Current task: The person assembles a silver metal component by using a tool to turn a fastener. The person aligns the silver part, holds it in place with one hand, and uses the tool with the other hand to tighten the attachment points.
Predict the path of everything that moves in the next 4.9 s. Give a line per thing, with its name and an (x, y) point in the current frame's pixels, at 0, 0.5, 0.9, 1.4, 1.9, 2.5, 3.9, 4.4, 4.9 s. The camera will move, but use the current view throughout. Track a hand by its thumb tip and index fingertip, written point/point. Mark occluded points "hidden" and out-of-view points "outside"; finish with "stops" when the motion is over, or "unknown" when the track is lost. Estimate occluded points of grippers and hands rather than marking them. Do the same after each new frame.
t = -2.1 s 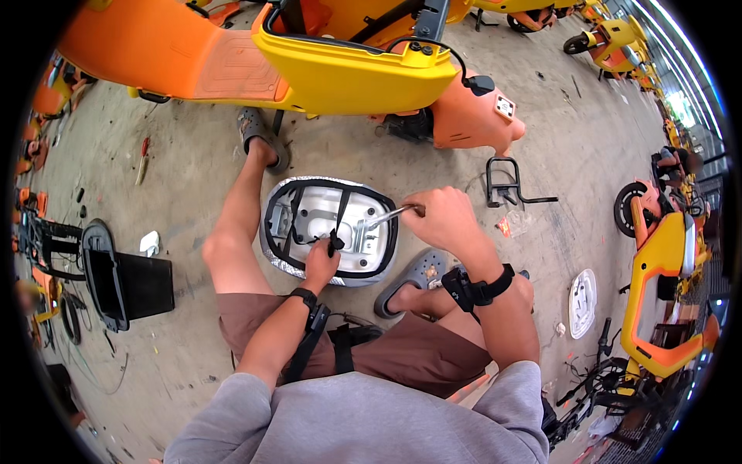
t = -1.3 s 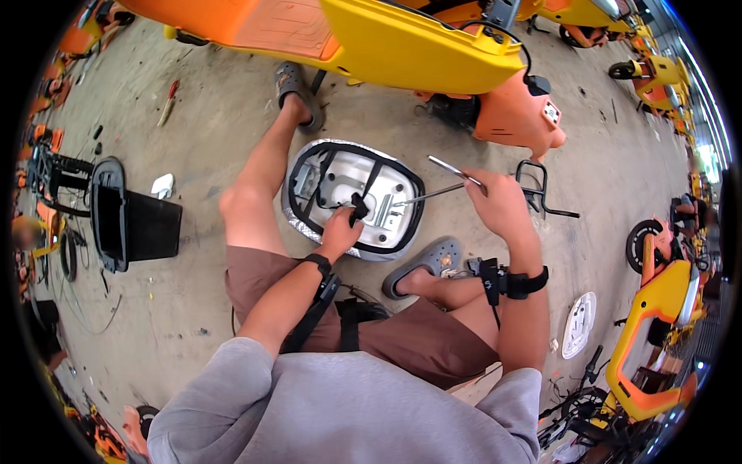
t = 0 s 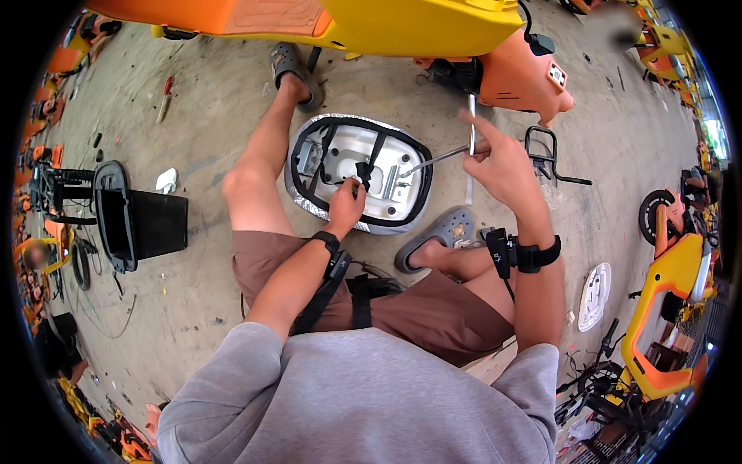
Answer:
silver T-handle socket wrench: (467, 148) (458, 154) (442, 145) (459, 143) (455, 155) (451, 149) stops
right hand: (469, 156)/(465, 146) (481, 153)/(470, 147) (476, 152)/(450, 133) (476, 146)/(469, 134) (469, 158)/(462, 149) (480, 155)/(463, 149) (465, 162)/(448, 155) (457, 144)/(453, 109) (462, 144)/(454, 135)

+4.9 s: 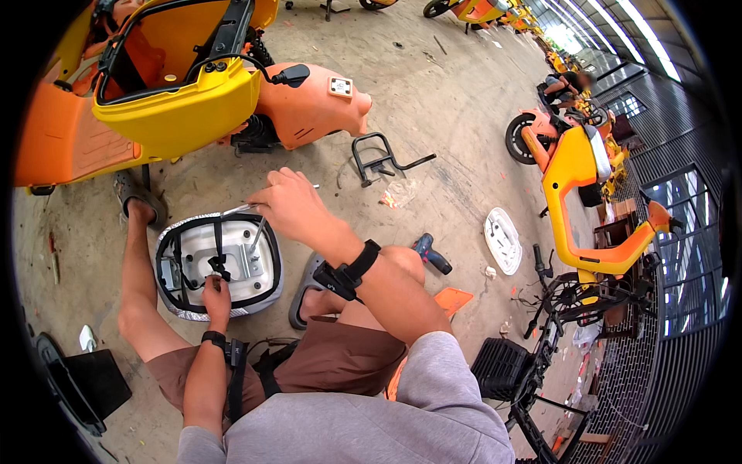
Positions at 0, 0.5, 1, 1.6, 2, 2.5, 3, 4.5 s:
silver T-handle socket wrench: (255, 213) (255, 201) (252, 217) (255, 225) (261, 212) (266, 200) (246, 155) (239, 161)
left hand: (222, 280)/(220, 279) (222, 280)/(220, 278) (222, 281)/(220, 279) (229, 278)/(225, 278) (229, 277)/(226, 277) (222, 279)/(214, 270) (252, 253)/(253, 246) (252, 259)/(248, 253)
right hand: (265, 206)/(257, 201) (259, 217)/(264, 212) (268, 211)/(256, 201) (279, 215)/(243, 199) (272, 200)/(263, 177) (272, 197)/(250, 173) (279, 188)/(254, 161) (267, 187)/(242, 165)

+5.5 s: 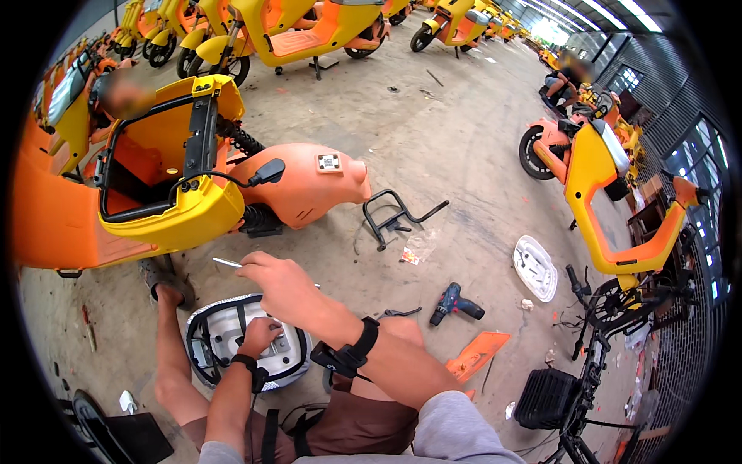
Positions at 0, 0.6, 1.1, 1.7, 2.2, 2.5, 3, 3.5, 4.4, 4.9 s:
silver T-handle socket wrench: (235, 266) (237, 266) (239, 265) (238, 265) (242, 269) (248, 280) (271, 282) (282, 287) (276, 305) (286, 325)
left hand: (283, 330)/(279, 326) (282, 329)/(274, 325) (280, 325)/(274, 325) (260, 319)/(261, 323) (246, 360)/(246, 361) (260, 368)/(259, 362) (272, 368)/(272, 358) (266, 358)/(272, 358) (268, 361)/(274, 362) (272, 365)/(277, 364)
right hand: (270, 290)/(244, 273) (268, 287)/(245, 273) (272, 287)/(246, 272) (271, 286)/(247, 272) (276, 290)/(249, 273) (283, 299)/(255, 282) (292, 291)/(273, 277) (296, 294)/(284, 286) (279, 308)/(288, 298) (273, 318)/(282, 309)

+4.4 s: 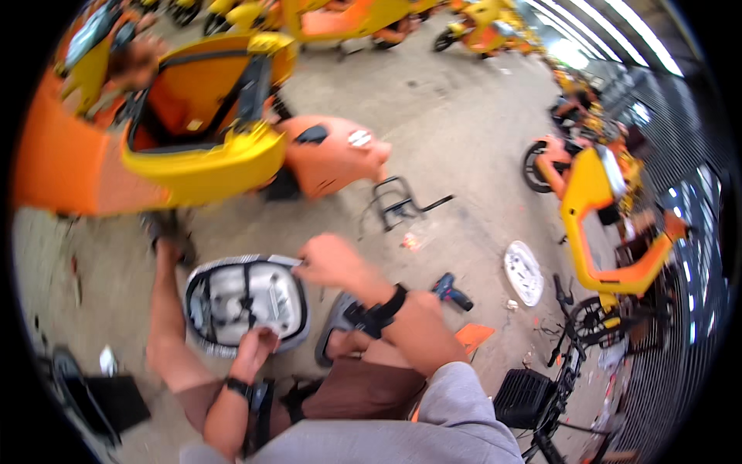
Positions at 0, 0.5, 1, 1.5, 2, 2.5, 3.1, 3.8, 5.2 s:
silver T-handle socket wrench: (297, 267) (308, 287) (294, 286) (295, 289) (283, 272) (279, 275) (270, 288) (266, 283) (267, 280)
left hand: (265, 328)/(271, 330) (269, 332)/(274, 332) (268, 334)/(274, 333) (269, 332)/(274, 333) (266, 335)/(270, 332) (266, 334)/(269, 333) (241, 305)/(248, 314) (196, 254)/(204, 242) (245, 264)/(254, 285)
right hand: (301, 269)/(309, 262) (297, 277)/(305, 271) (285, 280)/(295, 275) (287, 280)/(295, 273) (285, 280)/(293, 276) (284, 285)/(290, 280) (275, 291)/(275, 283) (265, 288)/(268, 278) (257, 274)/(275, 276)

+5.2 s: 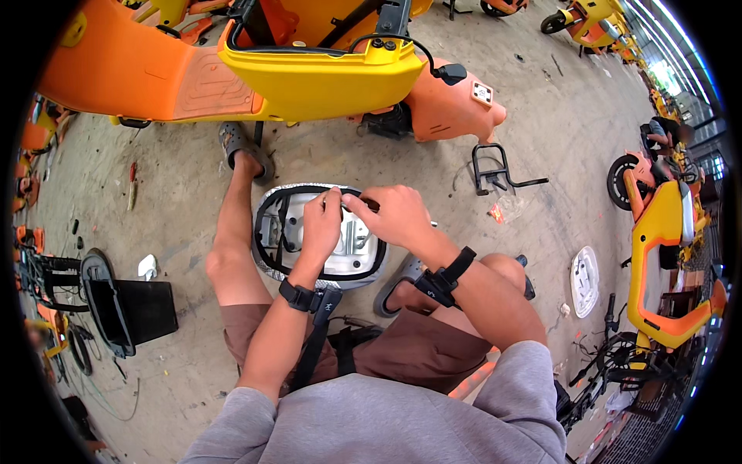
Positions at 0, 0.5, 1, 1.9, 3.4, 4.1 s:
silver T-handle socket wrench: (357, 209) (373, 207) (371, 209) (367, 207) (360, 224) (387, 226)
left hand: (336, 187)/(340, 212) (350, 184)/(355, 201) (342, 188)/(350, 198) (344, 189)/(353, 193) (330, 227)/(339, 250) (355, 250)/(353, 272)
right hand: (351, 199)/(367, 206) (365, 187)/(382, 201) (366, 183)/(379, 195) (369, 183)/(379, 188) (383, 176)/(387, 183) (369, 233)/(399, 209)

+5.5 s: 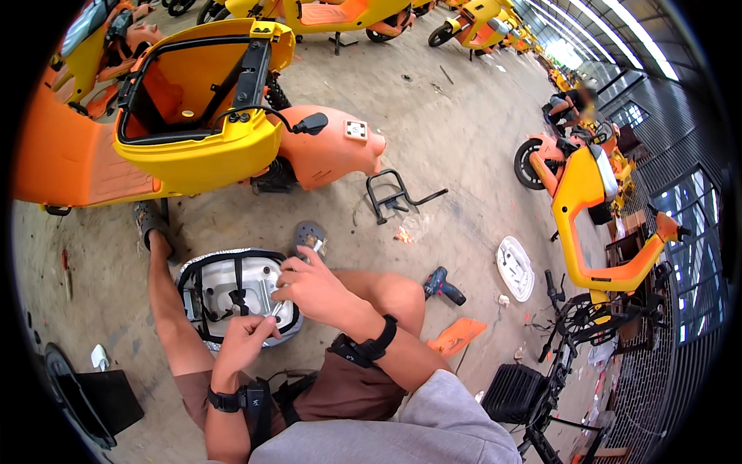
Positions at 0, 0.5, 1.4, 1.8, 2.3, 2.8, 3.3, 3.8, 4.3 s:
silver T-handle socket wrench: (281, 303) (278, 274) (272, 276) (285, 264) (284, 270) (284, 282) (274, 292) (281, 288) (286, 280)
left hand: (273, 320)/(278, 338) (261, 310)/(272, 330) (220, 305)/(224, 318) (224, 305)/(229, 317) (235, 307)/(239, 318) (239, 281)/(241, 293) (267, 299)/(272, 310) (271, 305)/(272, 316) (270, 305)/(273, 316)
right hand: (300, 295)/(277, 294) (282, 311)/(307, 298) (287, 277)/(279, 268) (278, 288)/(279, 281) (291, 275)/(293, 261) (297, 281)/(295, 275) (291, 287)/(278, 274) (289, 278)/(288, 263) (300, 279)/(284, 257)

